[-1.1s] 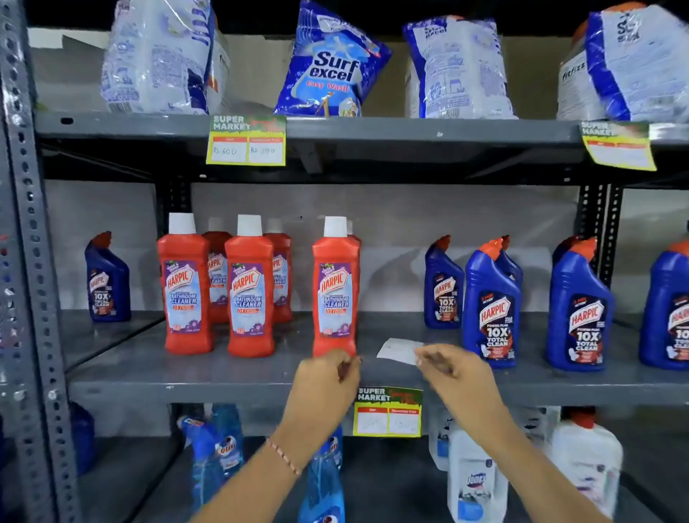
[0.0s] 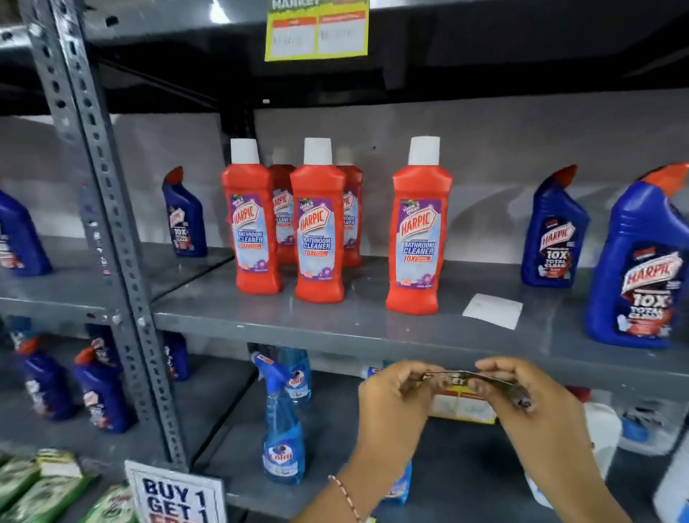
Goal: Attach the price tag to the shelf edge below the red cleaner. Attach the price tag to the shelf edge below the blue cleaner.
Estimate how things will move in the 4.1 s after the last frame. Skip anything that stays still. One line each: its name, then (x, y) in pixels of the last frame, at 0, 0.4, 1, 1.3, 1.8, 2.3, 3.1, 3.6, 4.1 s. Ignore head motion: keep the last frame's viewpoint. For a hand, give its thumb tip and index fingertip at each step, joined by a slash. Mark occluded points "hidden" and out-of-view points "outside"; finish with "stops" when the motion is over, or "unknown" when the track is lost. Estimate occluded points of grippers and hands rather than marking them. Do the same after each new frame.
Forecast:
yellow and green price tag (300/150): (463, 397) (340, 374) (295, 358) (296, 357) (290, 357) stops
yellow and green price tag (198/99): (493, 311) (493, 311) (493, 311) (493, 311) (493, 311) (499, 315) (588, 334) outside outside
left hand: (433, 382)/(447, 375) (309, 350)/(319, 357) (261, 331)/(263, 346) (262, 325)/(238, 352) (378, 328)/(384, 321) (485, 300)/(488, 311) (561, 307)/(550, 304) outside outside
right hand: (475, 387)/(476, 376) (358, 364)/(352, 355) (307, 344)/(304, 338) (316, 340)/(313, 338) (484, 300)/(492, 275) (492, 323)/(498, 297) (623, 341)/(609, 323) outside outside

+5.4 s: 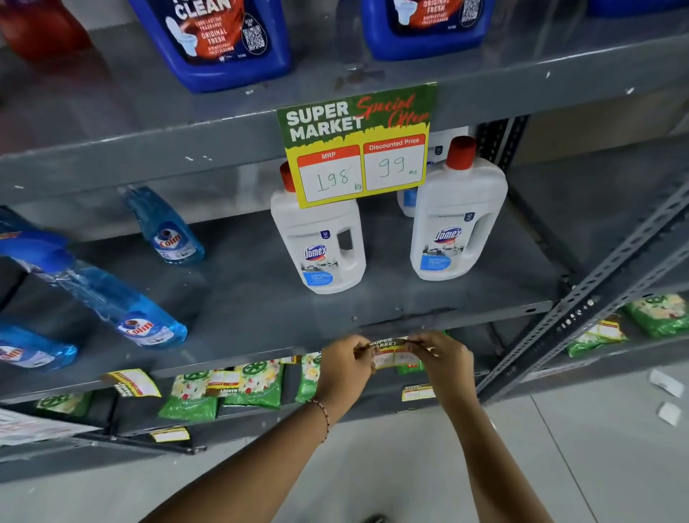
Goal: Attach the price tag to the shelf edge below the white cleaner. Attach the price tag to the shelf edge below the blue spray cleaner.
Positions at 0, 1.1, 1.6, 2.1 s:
yellow and green price tag: (134, 382) (134, 382) (130, 396) (106, 405)
left hand: (370, 351)/(377, 356) (217, 374)/(220, 380) (115, 401)/(107, 401) (75, 395)/(72, 394)
right hand: (408, 350)/(408, 343) (291, 362)/(288, 357) (106, 385)/(107, 378) (106, 393)/(120, 389)

